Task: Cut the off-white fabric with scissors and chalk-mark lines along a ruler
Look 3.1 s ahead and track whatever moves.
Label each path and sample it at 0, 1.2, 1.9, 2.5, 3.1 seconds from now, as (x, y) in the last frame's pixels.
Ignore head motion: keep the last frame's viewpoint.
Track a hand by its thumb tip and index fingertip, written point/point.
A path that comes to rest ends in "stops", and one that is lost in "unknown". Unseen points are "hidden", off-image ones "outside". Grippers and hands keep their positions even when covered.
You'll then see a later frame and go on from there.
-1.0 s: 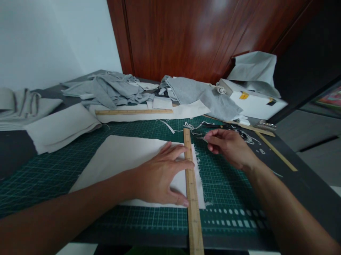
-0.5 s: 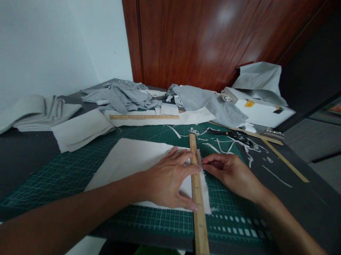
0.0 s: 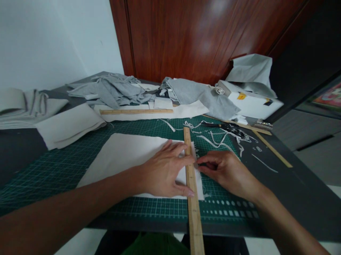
short wooden ruler: (191, 181) (195, 183) (156, 181) (140, 170) (140, 170)
wooden ruler: (136, 111) (136, 111) (136, 111) (121, 112) hidden
long off-white fabric strip: (155, 115) (155, 115) (155, 115) (166, 114) (144, 88)
left hand: (196, 200)/(195, 167) (194, 198)/(195, 171) (150, 190)/(159, 165) (167, 121)/(170, 110) (146, 89)/(144, 80)
right hand: (199, 167)/(195, 169) (197, 174)/(195, 177) (198, 175)/(194, 177) (196, 174)/(194, 179) (196, 174)/(193, 180)

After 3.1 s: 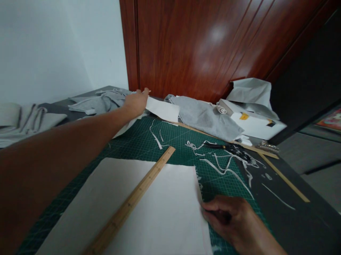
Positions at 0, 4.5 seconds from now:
short wooden ruler: (137, 193) (137, 181)
long off-white fabric strip: (149, 106) (124, 113)
left hand: (150, 107)/(149, 98) (143, 209)/(149, 158)

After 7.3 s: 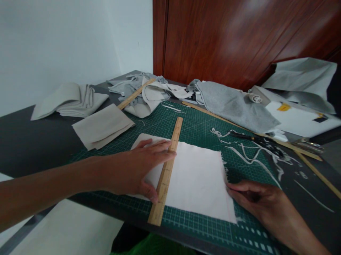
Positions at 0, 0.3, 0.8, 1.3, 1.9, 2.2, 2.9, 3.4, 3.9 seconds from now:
left hand: (160, 202)/(174, 154) (161, 203)/(175, 157) (161, 204)/(176, 158) (161, 203)/(176, 158) (160, 202)/(177, 159) (161, 204)/(176, 159) stops

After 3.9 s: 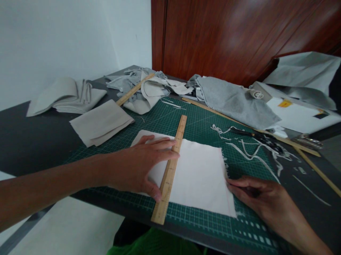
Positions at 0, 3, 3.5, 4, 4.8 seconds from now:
short wooden ruler: (172, 164) (173, 156) (173, 157) (172, 164) (171, 165)
left hand: (164, 203)/(178, 158) (168, 192)/(179, 152) (165, 195)/(178, 151) (167, 197)/(181, 151) (164, 199)/(180, 154)

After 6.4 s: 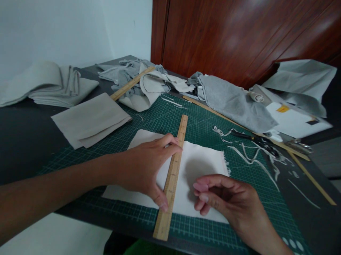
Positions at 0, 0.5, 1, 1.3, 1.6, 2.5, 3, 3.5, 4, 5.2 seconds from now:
pink tailor's chalk: (201, 187) (192, 185) (192, 186) (192, 187) (192, 187) (194, 190) stops
left hand: (167, 210)/(183, 156) (167, 210)/(182, 156) (167, 211)/(183, 157) (166, 215)/(182, 157) (166, 215)/(182, 158) (164, 214)/(183, 162) (165, 214)/(182, 162) (165, 213)/(183, 162) (165, 218)/(182, 162) (165, 218)/(183, 163)
right hand: (197, 194)/(197, 188) (188, 194)/(186, 186) (187, 196)/(185, 188) (190, 192)/(184, 185) (191, 191)/(185, 186) (191, 196)/(186, 192) stops

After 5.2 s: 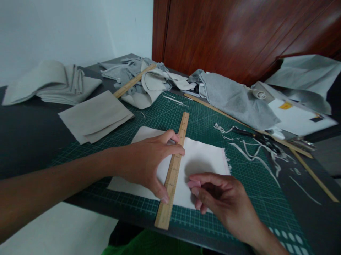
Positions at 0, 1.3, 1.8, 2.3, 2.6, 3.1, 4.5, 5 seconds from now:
pink tailor's chalk: (193, 183) (179, 199) (179, 201) (177, 200) (177, 196) (181, 185) (177, 189) (180, 169)
left hand: (166, 209)/(184, 158) (167, 203)/(182, 157) (166, 202)/(183, 153) (166, 199)/(181, 155) (166, 202)/(181, 153) (165, 208)/(180, 154) (167, 203)/(180, 155) (167, 202)/(180, 158)
right hand: (190, 188)/(186, 187) (175, 207)/(174, 211) (177, 209)/(176, 215) (172, 209)/(174, 212) (170, 203)/(172, 207) (173, 189)/(178, 191) (167, 197)/(176, 198) (171, 175)/(180, 172)

